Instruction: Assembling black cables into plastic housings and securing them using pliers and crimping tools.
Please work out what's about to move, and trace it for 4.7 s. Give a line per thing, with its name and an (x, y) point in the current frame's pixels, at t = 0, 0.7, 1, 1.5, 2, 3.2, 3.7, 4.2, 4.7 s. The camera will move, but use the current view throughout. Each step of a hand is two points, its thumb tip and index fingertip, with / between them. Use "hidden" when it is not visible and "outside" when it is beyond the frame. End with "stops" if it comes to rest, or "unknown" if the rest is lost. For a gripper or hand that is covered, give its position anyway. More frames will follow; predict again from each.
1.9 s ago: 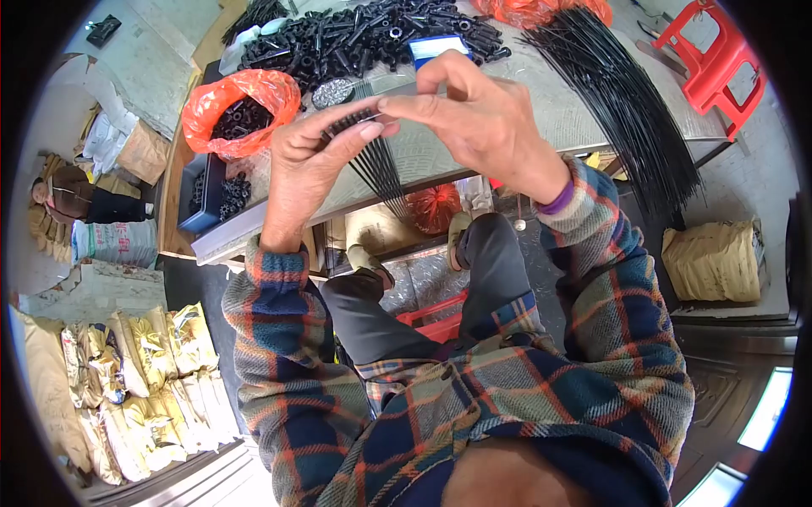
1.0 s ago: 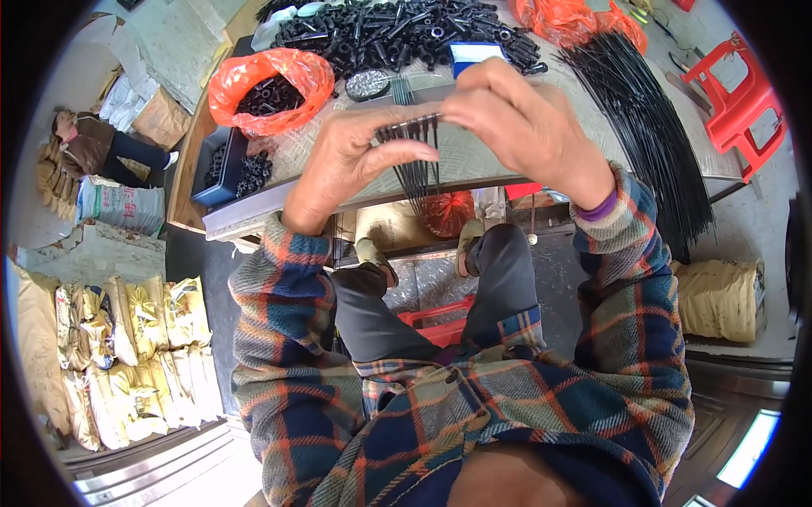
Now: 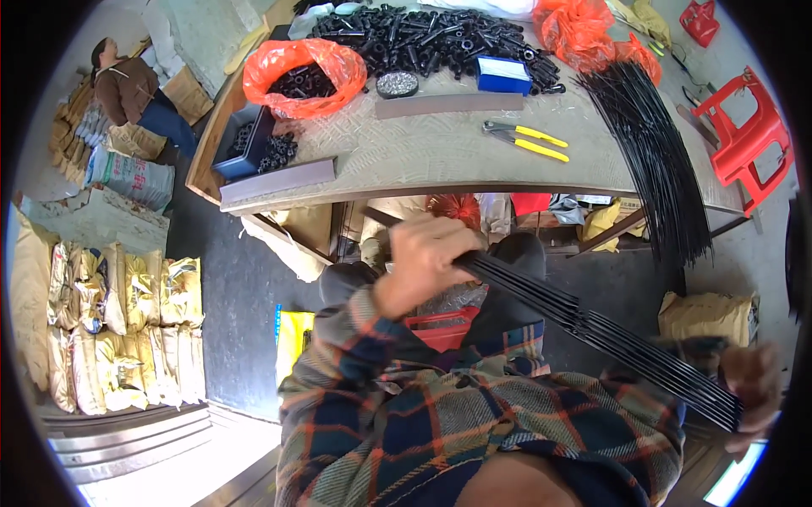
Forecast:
bundle of thin black rods: (565, 311) (422, 252) (442, 271) (452, 323) (436, 316) (436, 331) (446, 320) (442, 322) (441, 309)
long black plastic sleeve housing: hidden hidden hidden hidden hidden hidden (497, 220) (502, 195) (493, 154)
left hand: (484, 253)/(476, 237) (434, 289)/(434, 275) (438, 284)/(438, 273) (435, 272)/(455, 282) (434, 238)/(447, 244) (439, 250)/(443, 247) (448, 244)/(459, 249) (443, 247)/(452, 249) (441, 249)/(451, 251)

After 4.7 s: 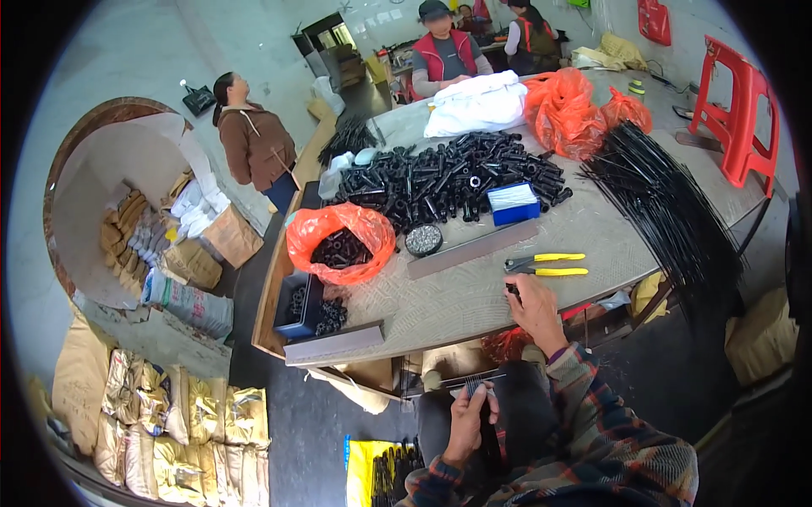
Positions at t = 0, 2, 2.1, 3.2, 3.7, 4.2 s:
long black plastic sleeve housing: (514, 292) (494, 290) (501, 285) stops
right hand: (510, 294)/(512, 282) (488, 294)/(481, 282) (500, 291)/(497, 279) stops

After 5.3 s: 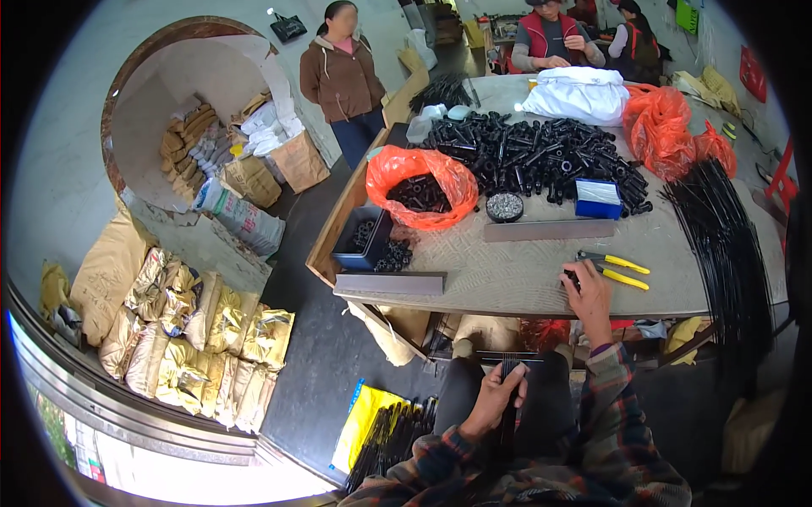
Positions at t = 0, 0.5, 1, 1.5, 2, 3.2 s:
bundle of thin black rods: (507, 425) (504, 428) (495, 447) (510, 449) stops
short black plastic cap: hidden hidden (556, 277) (535, 342) (513, 365) (510, 375)
long black plastic sleeve housing: (572, 279) (572, 275) (582, 272) (561, 323) (530, 334) (518, 339)
left hand: (521, 366)/(527, 372) (521, 366)/(526, 372) (488, 358)/(508, 366) (512, 372)/(520, 375) (511, 392)/(508, 374) (515, 389)/(510, 375)
right hand: (565, 277)/(571, 268) (566, 275)/(569, 265) (563, 272)/(560, 261) (538, 335)/(532, 327) (510, 359)/(509, 347) (498, 361)/(513, 350)

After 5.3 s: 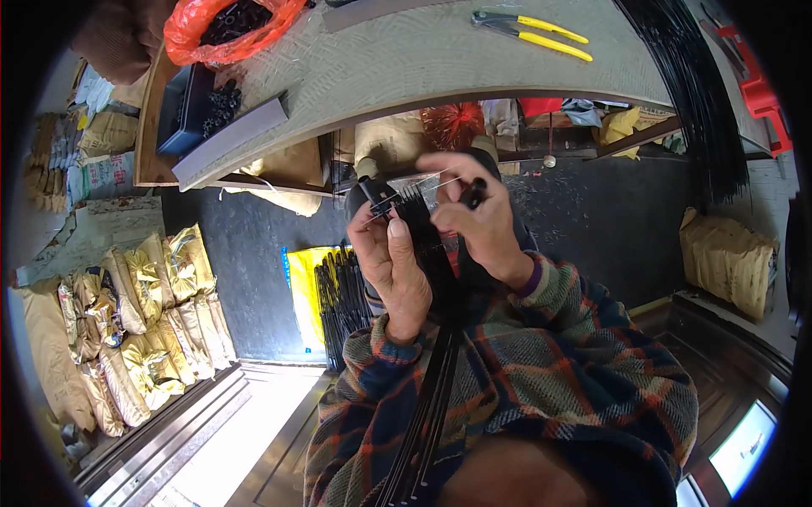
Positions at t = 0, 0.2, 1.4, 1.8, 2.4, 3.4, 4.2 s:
bundle of thin black rods: (448, 311) (446, 315) (452, 314) (450, 314) (452, 321) (446, 313) (433, 291)
short black plastic cap: (374, 193) (373, 197) (371, 214) (405, 193) hidden hidden hidden
long black plastic sleeve housing: (473, 194) (449, 205) (438, 221) (463, 102) (391, 171) (363, 187) (339, 197)
left hand: (394, 223)/(376, 202) (394, 226)/(376, 205) (372, 240)/(376, 214) (397, 223)/(392, 192) (405, 226)/(400, 203) (375, 228)/(377, 203) (352, 239)/(368, 200)
right hand: (444, 192)/(432, 175) (406, 228)/(406, 211) (402, 245)/(399, 235) (479, 82)/(430, 89) (382, 190)/(356, 141) (392, 239)/(414, 132) (389, 221)/(381, 221)

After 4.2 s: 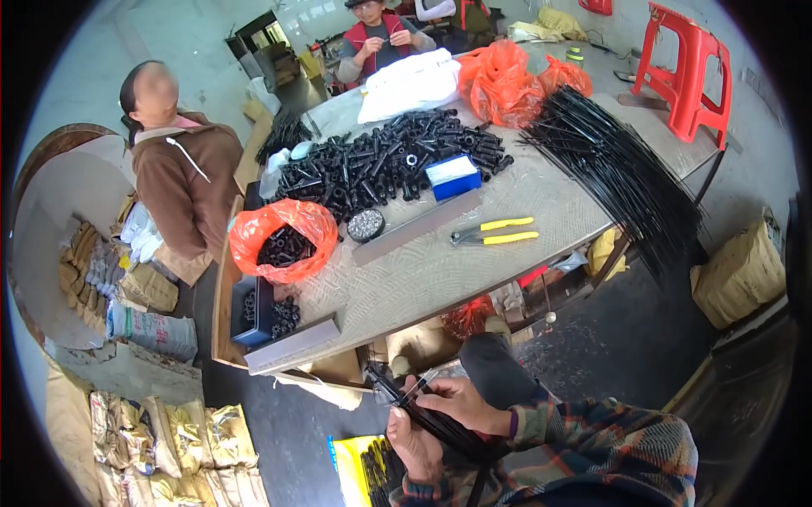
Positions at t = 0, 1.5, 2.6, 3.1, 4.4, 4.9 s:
bundle of thin black rods: (459, 437) (460, 433) (378, 431) (372, 435) (370, 443) (369, 441)
long black plastic sleeve housing: (384, 384) (405, 374) (351, 403) (345, 410) (338, 425) (337, 425)
left hand: (397, 409)/(404, 385) (395, 460)/(394, 396) (367, 419)/(352, 409) (356, 426)/(346, 413) (359, 436)/(357, 418) (351, 441)/(356, 418)
right hand: (421, 397)/(416, 398) (425, 395)/(417, 392) (381, 420)/(378, 406) (379, 420)/(382, 412) (377, 436)/(376, 426) (379, 436)/(382, 426)

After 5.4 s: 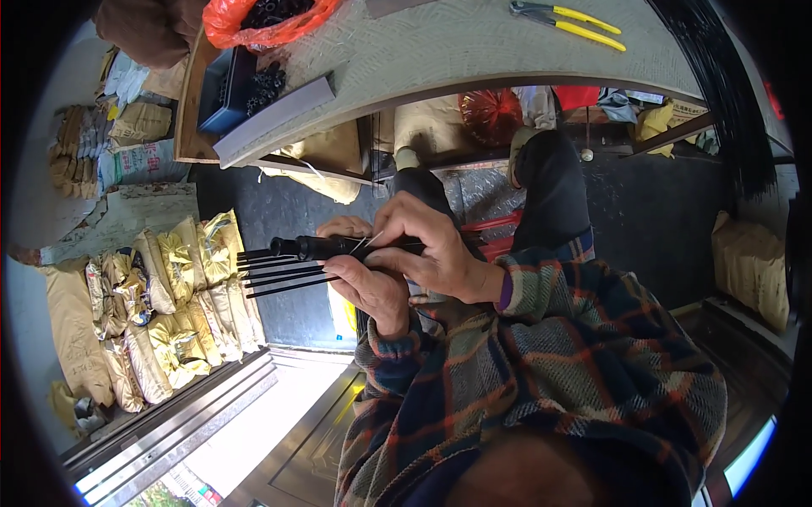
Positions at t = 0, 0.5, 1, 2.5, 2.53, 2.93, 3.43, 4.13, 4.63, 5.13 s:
bundle of thin black rods: (349, 264) (349, 285) (364, 262) (397, 245) (400, 249) (416, 316) (406, 307) (408, 288) (377, 271) (354, 271)
long black plastic sleeve housing: (311, 248) (324, 271) (335, 251) (413, 228) (415, 231) (445, 286) (434, 277) (426, 259) (377, 255) (348, 258)
yellow-handled pliers: (565, 22) (565, 22) (565, 22) (512, 194) (514, 195) (550, 268) (536, 263) (512, 213) (495, 197) (449, 186)
left hand: (331, 269)/(350, 229) (345, 290)/(370, 246) (408, 230)/(378, 213) (449, 223)/(423, 214) (449, 223)/(424, 214) (488, 319)/(489, 234) (483, 322)/(478, 243) (485, 273)/(455, 216) (450, 258)/(389, 183) (414, 234)/(355, 179)
right hand: (372, 262)/(381, 239) (380, 273)/(366, 219) (450, 196)/(416, 166) (523, 151)/(525, 151) (526, 151)/(530, 150) (602, 292)/(561, 265) (570, 277)/(533, 238) (559, 213)/(527, 193) (489, 225)/(485, 202) (457, 189)/(426, 174)

